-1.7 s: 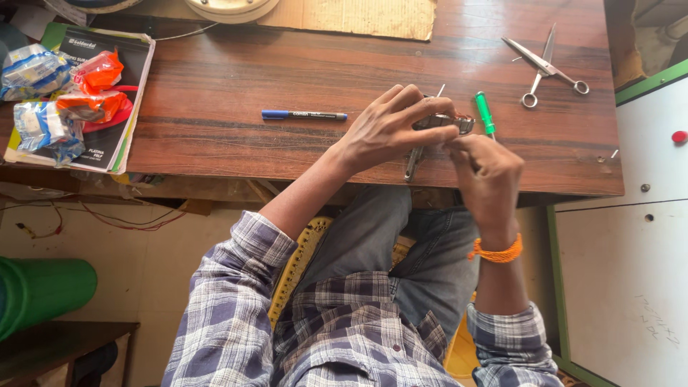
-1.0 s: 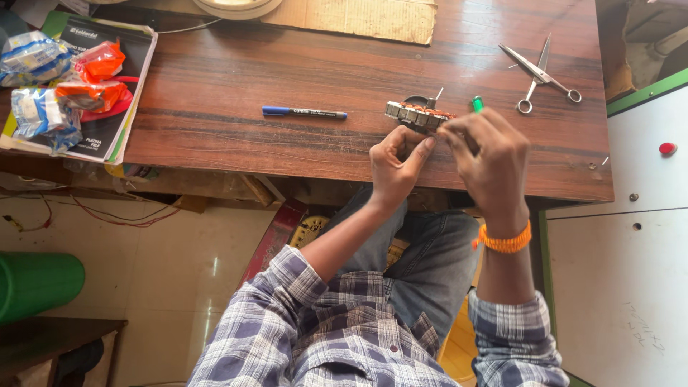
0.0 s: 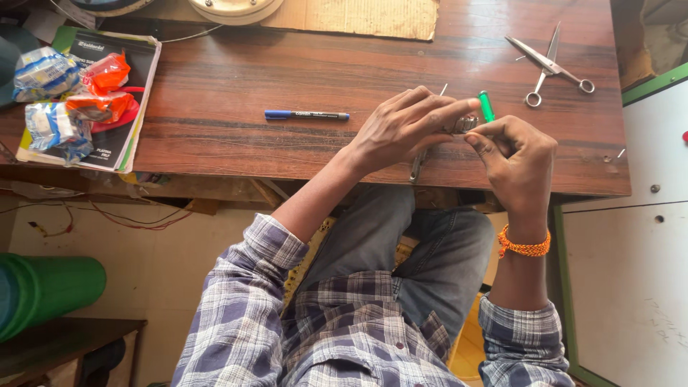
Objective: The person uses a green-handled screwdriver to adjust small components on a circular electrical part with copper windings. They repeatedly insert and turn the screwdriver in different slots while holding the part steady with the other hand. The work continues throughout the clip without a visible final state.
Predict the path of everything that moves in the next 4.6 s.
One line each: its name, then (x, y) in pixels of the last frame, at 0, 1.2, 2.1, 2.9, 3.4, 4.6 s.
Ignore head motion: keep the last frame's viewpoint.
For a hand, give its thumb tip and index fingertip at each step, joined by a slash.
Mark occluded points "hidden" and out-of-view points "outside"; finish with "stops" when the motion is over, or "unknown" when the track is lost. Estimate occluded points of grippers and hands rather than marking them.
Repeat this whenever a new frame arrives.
thin copper wire: (466, 134) (463, 148) (464, 128) (444, 135) (434, 159) (477, 117)
left hand: (449, 145)/(472, 99) (432, 140)/(423, 144) (449, 141)/(464, 98) (441, 140)/(460, 92) (429, 139)/(441, 133) (441, 136)/(450, 116)
right hand: (470, 134)/(477, 133) (468, 149)/(474, 144) (468, 128)/(474, 124) (449, 136)/(452, 134) (436, 160)/(440, 157) (480, 119)/(484, 115)

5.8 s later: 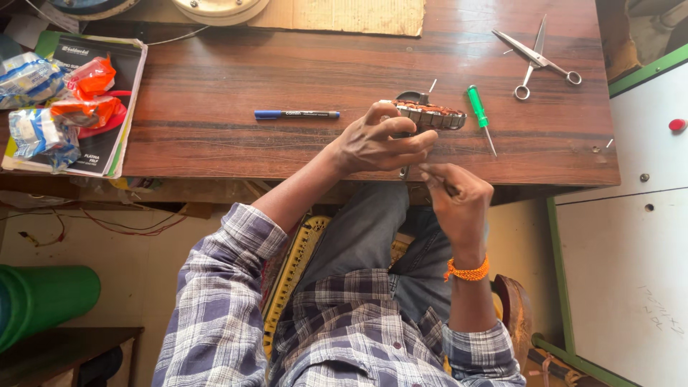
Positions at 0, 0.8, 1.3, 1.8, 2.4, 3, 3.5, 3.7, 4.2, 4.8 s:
thin copper wire: (421, 168) (439, 94) (479, 125) (436, 150) (442, 125) (450, 99) (448, 143) (441, 147) (453, 185) (437, 87)
left hand: (420, 151)/(424, 149) (427, 135)/(420, 142) (439, 138)/(448, 87) (424, 142)/(442, 135) (426, 135)/(419, 138) (432, 132)/(423, 123) (439, 140)/(451, 98) (434, 137)/(459, 121) (425, 151)/(428, 147) (421, 128)/(419, 136)
right hand: (429, 172)/(429, 164) (447, 85)/(448, 84) (485, 125)/(490, 120) (437, 150)/(440, 150) (445, 124)/(451, 121) (454, 94)/(459, 93) (450, 142)/(457, 138) (443, 149)/(444, 146) (457, 184)/(465, 181) (442, 79)/(444, 76)

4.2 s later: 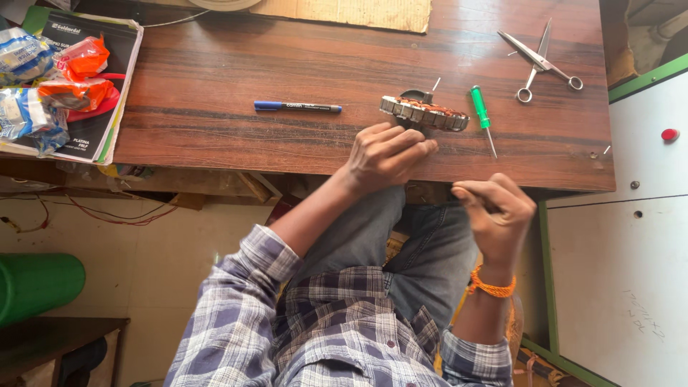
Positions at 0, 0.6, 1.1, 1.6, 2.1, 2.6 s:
thin copper wire: (451, 185) (440, 85) (490, 119) (439, 149) (433, 164) (435, 96)
left hand: (425, 150)/(428, 145) (422, 126)/(419, 134) (453, 141)/(464, 89) (435, 144)/(455, 127) (422, 142)/(423, 139) (424, 125)/(420, 130)
right hand: (456, 184)/(463, 181) (445, 77)/(448, 75) (493, 120)/(497, 115) (441, 150)/(443, 144) (438, 166)/(441, 160) (440, 91)/(441, 88)

